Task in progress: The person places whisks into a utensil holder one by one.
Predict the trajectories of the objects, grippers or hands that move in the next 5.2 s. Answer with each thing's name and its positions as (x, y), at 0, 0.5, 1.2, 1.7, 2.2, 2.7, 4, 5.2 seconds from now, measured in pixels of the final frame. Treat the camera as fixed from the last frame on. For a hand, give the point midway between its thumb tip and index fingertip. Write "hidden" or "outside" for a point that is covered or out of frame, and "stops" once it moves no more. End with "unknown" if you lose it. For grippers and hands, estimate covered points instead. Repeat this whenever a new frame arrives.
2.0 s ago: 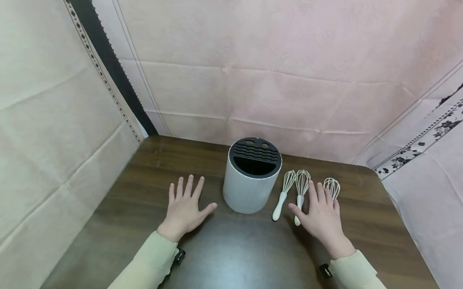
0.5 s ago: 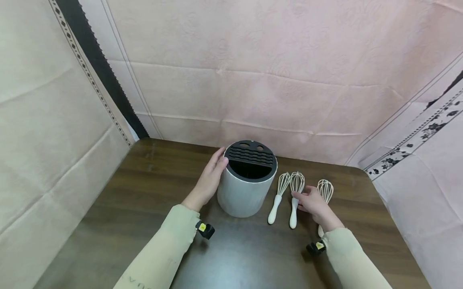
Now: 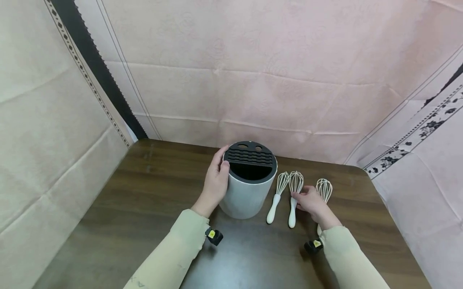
white whisk: (294, 197) (295, 199) (294, 198) (296, 199) (303, 190) (317, 166) (294, 157) (267, 169)
left hand: (226, 153) (228, 159) (235, 164) stops
right hand: (297, 191) (296, 195) (294, 194) (295, 194) (303, 184) (320, 162) (299, 152) (270, 166)

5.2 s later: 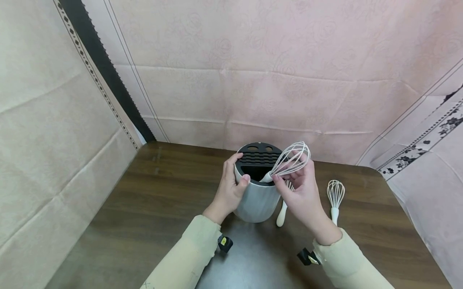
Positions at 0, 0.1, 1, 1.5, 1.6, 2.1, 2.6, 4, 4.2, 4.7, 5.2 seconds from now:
white whisk: (279, 169) (276, 171) (268, 175) stops
white whisk: (285, 204) (285, 204) (285, 204) (285, 204) (285, 204) (286, 197) (287, 197) (298, 201) (305, 193) (332, 165) (354, 145)
right hand: (282, 166) (282, 167) (306, 167) (304, 174) (303, 176) (295, 185) (294, 187) (300, 192) (307, 186) (333, 160) (360, 140)

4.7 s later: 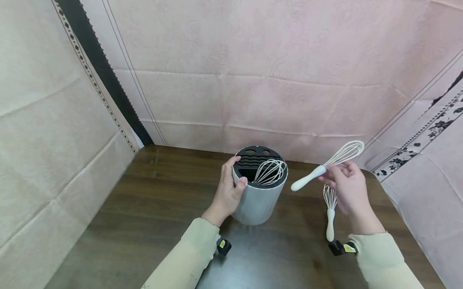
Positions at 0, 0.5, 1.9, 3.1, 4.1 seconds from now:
white whisk: (326, 166) (347, 147) (282, 149) (257, 165) (253, 166)
right hand: (328, 162) (353, 143) (285, 146) (267, 155) (262, 152)

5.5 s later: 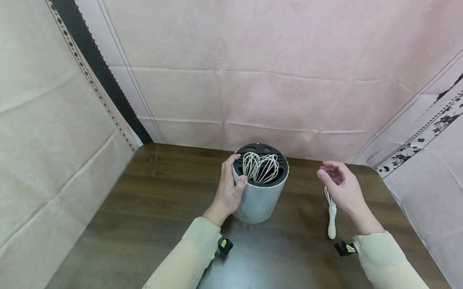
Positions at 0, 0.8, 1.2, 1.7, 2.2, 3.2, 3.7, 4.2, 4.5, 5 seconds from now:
white whisk: (332, 207) (332, 207) (329, 207) (331, 208) (331, 207) (328, 180) (343, 163) (343, 156) (346, 151) (353, 145)
right hand: (320, 169) (336, 181) (333, 188) (335, 193) (336, 194) (333, 162) (356, 149) (357, 146) (363, 142) (366, 138)

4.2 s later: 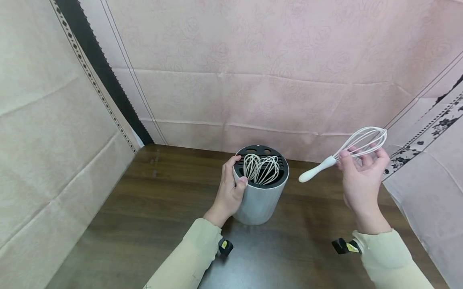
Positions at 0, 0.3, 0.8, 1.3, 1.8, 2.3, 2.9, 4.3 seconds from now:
white whisk: (341, 155) (346, 151) (348, 145) (353, 140) (322, 130) (288, 131) (296, 130) (282, 160)
right hand: (356, 148) (363, 144) (365, 140) (371, 138) (339, 126) (304, 123) (309, 122) (290, 146)

